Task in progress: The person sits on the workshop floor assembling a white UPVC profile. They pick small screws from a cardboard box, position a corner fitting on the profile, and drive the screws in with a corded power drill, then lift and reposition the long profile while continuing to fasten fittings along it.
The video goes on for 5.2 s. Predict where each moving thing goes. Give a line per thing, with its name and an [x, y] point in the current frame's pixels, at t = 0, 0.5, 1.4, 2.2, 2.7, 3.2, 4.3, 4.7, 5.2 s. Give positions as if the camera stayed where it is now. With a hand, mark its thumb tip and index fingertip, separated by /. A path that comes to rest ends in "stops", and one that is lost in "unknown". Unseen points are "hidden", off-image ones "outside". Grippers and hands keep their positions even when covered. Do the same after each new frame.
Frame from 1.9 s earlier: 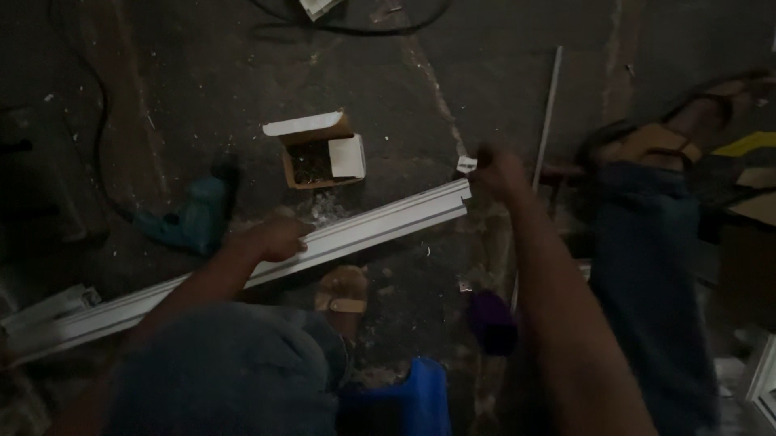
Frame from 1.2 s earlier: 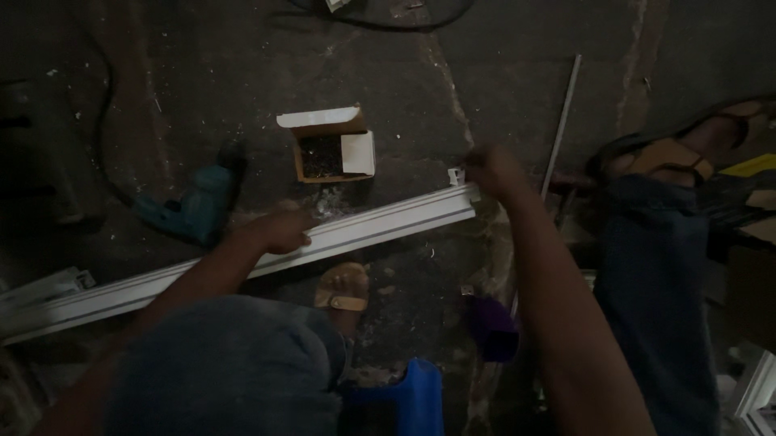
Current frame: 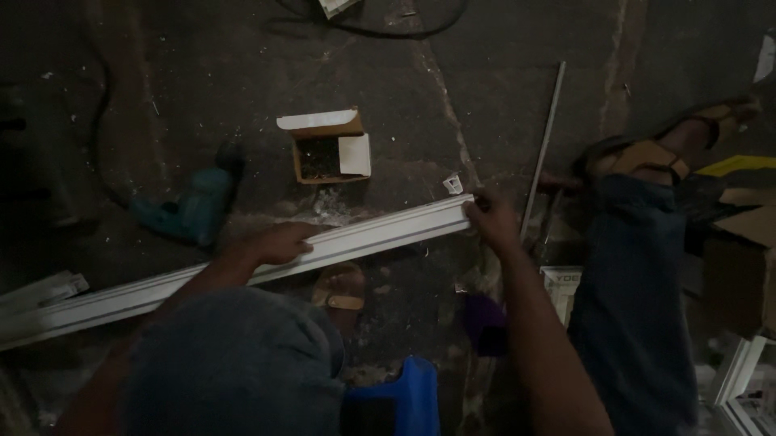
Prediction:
long white UPVC profile: [252, 266] [254, 267] [275, 269] [275, 269] [275, 269] [275, 269] [447, 222] stops
small silver screws: hidden hidden hidden hidden hidden [139, 119] [492, 257] [491, 245] [491, 245]
left hand: [310, 249]/[317, 234] [311, 247]/[317, 232] [329, 179]/[330, 168] [306, 153]/[308, 148] [303, 134]/[311, 137] [99, 144]/[162, 138] [489, 228]/[510, 252] [487, 213]/[508, 242] [486, 218]/[507, 239]
right hand: [466, 205]/[471, 195] [485, 186]/[484, 190] [550, 248]/[557, 230] [471, 342]/[472, 339] [412, 296]/[415, 289] [445, 264]/[446, 258] [464, 207]/[471, 206] stops

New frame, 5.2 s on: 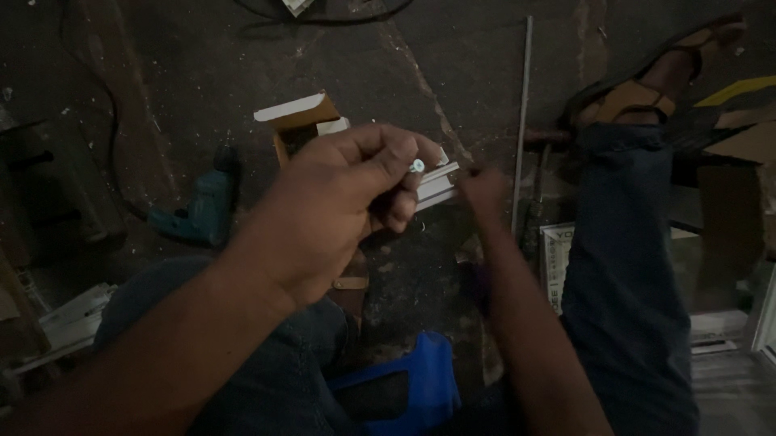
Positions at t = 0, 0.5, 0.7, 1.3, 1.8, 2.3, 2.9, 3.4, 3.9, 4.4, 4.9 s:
long white UPVC profile: [434, 187] [410, 196] [408, 197] [398, 202] [279, 249] outside stops
teal corded power drill: [209, 206] [209, 206] [209, 206] [209, 206] [209, 206] [209, 206] [179, 158] hidden outside outside [510, 422]
small silver screws: [417, 166] [386, 119] [380, 107] [364, 96] [117, 7] hidden hidden hidden hidden hidden [346, 306]
left hand: [403, 139]/[435, 161] [361, 100]/[409, 115] [350, 89]/[399, 104] [341, 79]/[389, 93] [84, 13]/[123, 1] [190, 139]/[196, 152] [220, 174]/[161, 140] outside outside [292, 332]/[312, 306] [312, 282]/[325, 265]
right hand: [458, 173]/[462, 172] [448, 178]/[459, 176] [449, 176]/[459, 178] [450, 180]/[458, 180] [456, 168]/[473, 164] [582, 167]/[601, 177] [548, 268]/[553, 262] [394, 375]/[437, 355] [272, 429]/[269, 400] outside outside

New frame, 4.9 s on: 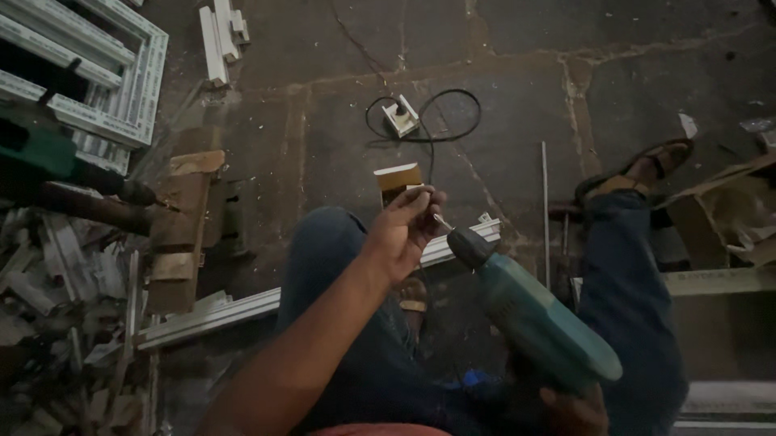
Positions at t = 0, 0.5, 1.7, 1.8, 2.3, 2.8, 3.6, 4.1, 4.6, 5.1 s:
long white UPVC profile: [269, 300] [269, 300] [269, 300] [269, 300] [359, 246] [359, 246] [352, 234] [350, 227] [350, 227] [350, 218]
teal corded power drill: [540, 317] [548, 313] [575, 227] [562, 232] [543, 231] [538, 233] [518, 211] stops
left hand: [424, 195]/[430, 191] [431, 205]/[439, 211] [478, 217]/[487, 216] [480, 225]/[488, 218] [506, 253]/[514, 240] [507, 251]/[514, 242] [512, 238]/[518, 231] [514, 233]/[517, 228] [515, 236]/[522, 227] [518, 217]/[516, 224]
right hand: [552, 381]/[543, 344] [558, 388]/[546, 342] [578, 263]/[597, 248] [572, 268]/[590, 256] [551, 264]/[573, 249] [554, 269]/[571, 247] [535, 249]/[551, 223] [547, 251]/[561, 220] [558, 257]/[567, 222] [557, 249]/[557, 215]

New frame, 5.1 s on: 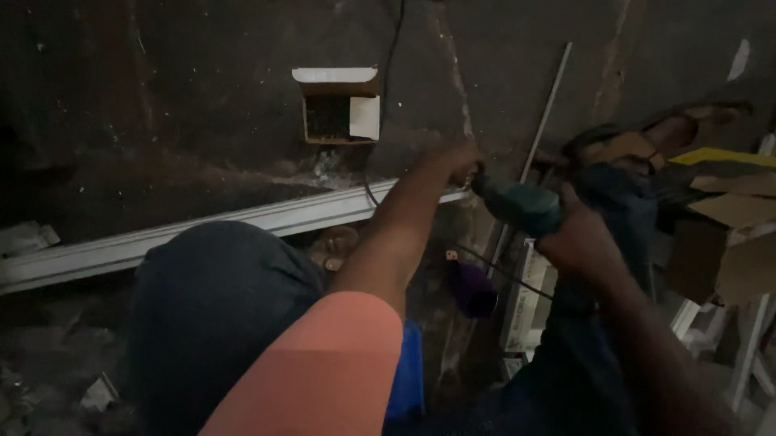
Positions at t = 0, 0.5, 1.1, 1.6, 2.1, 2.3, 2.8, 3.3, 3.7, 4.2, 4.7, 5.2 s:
long white UPVC profile: [249, 222] [246, 222] [249, 222] [241, 226] [244, 225] [250, 222] [249, 223] [247, 225] [247, 235] [246, 236] stops
teal corded power drill: [521, 207] [519, 198] [511, 198] [509, 253] [423, 256] [433, 253] stops
hammer with metal shaft: [544, 188] [544, 188] [544, 188] [544, 188] [544, 188] [544, 188] [544, 188] [544, 188] [544, 188] [535, 192] [507, 213] [474, 221]
left hand: [500, 166]/[492, 172] [492, 160]/[485, 161] [471, 176]/[492, 165] [453, 176]/[483, 162] [462, 177]/[471, 168] [461, 183]/[473, 169] [458, 178]/[469, 168] [450, 179]/[469, 168] [447, 182]/[465, 163] [453, 180]/[459, 166] [418, 204]/[410, 171] [421, 208]/[411, 175]
right hand: [540, 240]/[552, 184] [536, 227]/[555, 171] [530, 227]/[552, 168] [513, 286]/[537, 245] [450, 237]/[461, 223] [464, 200]/[471, 192] [466, 189]/[465, 182] [465, 193]/[466, 183] [465, 193]/[465, 174] [508, 217]/[524, 219] [480, 221]/[468, 216] [451, 217]/[438, 217]

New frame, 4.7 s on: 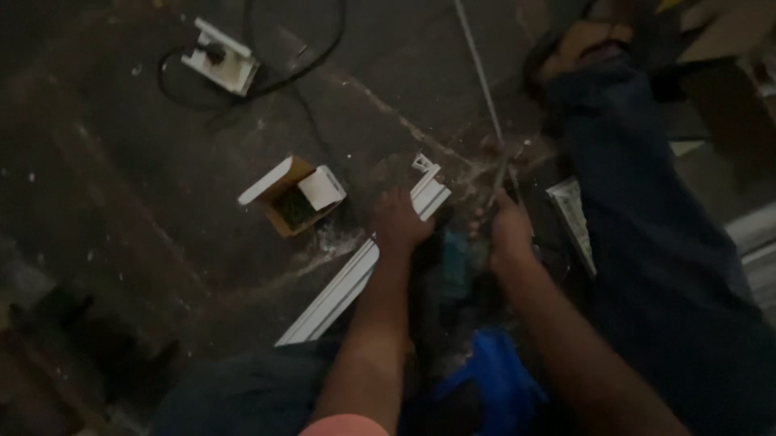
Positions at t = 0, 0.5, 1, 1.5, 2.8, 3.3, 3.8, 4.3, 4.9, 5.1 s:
long white UPVC profile: [303, 327] [299, 333] [298, 333] [297, 333] [298, 333] [298, 328] [237, 433] stops
teal corded power drill: [456, 260] [456, 260] [456, 260] [456, 260] [456, 260] [456, 260] [457, 273] [487, 312] [569, 370] [563, 386]
hammer with metal shaft: [500, 182] [462, 213] [462, 211] [455, 218] [525, 134] stops
left hand: [429, 218]/[405, 194] [433, 220]/[407, 198] [428, 218]/[403, 195] [426, 217]/[402, 197] [420, 216]/[393, 190] [416, 220]/[389, 200] [356, 184]/[364, 187] [323, 200]/[328, 196] [378, 208]/[395, 218] [366, 210]/[392, 216]
right hand: [495, 198]/[481, 201] [459, 214]/[446, 221] [452, 223]/[443, 228] [455, 222]/[445, 226] [492, 178]/[497, 173] [429, 192]/[425, 162] [449, 249]/[455, 236] [503, 296]/[500, 265] [586, 364]/[579, 292] [581, 374]/[573, 299]

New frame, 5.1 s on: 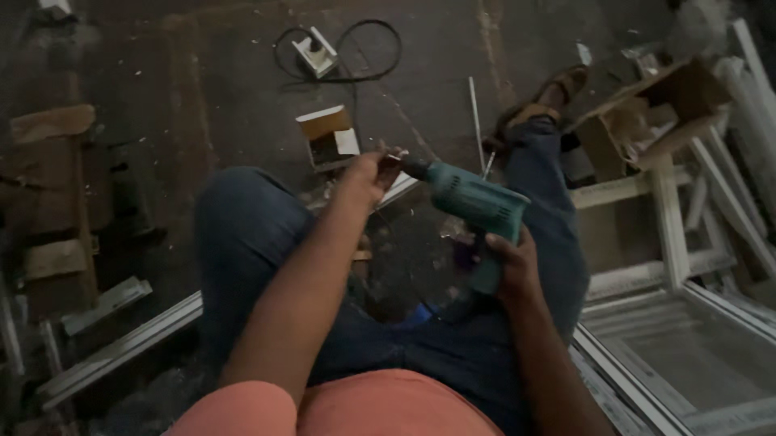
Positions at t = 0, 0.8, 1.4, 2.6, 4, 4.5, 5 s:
long white UPVC profile: [192, 309] [192, 309] [192, 309] [311, 241] [324, 235] stops
teal corded power drill: [475, 201] [422, 177] [434, 136] [418, 115] [418, 122] [427, 116] [425, 122]
left hand: [384, 138]/[398, 147] [417, 157]/[420, 166] [426, 164]/[440, 164] [432, 158]/[398, 170] [416, 145]/[403, 166] stops
right hand: [488, 238]/[493, 211] [461, 254]/[481, 209] [472, 192]/[485, 163] [455, 155]/[468, 132] [458, 172]/[466, 152] [465, 164]/[471, 141] [464, 164]/[470, 144]

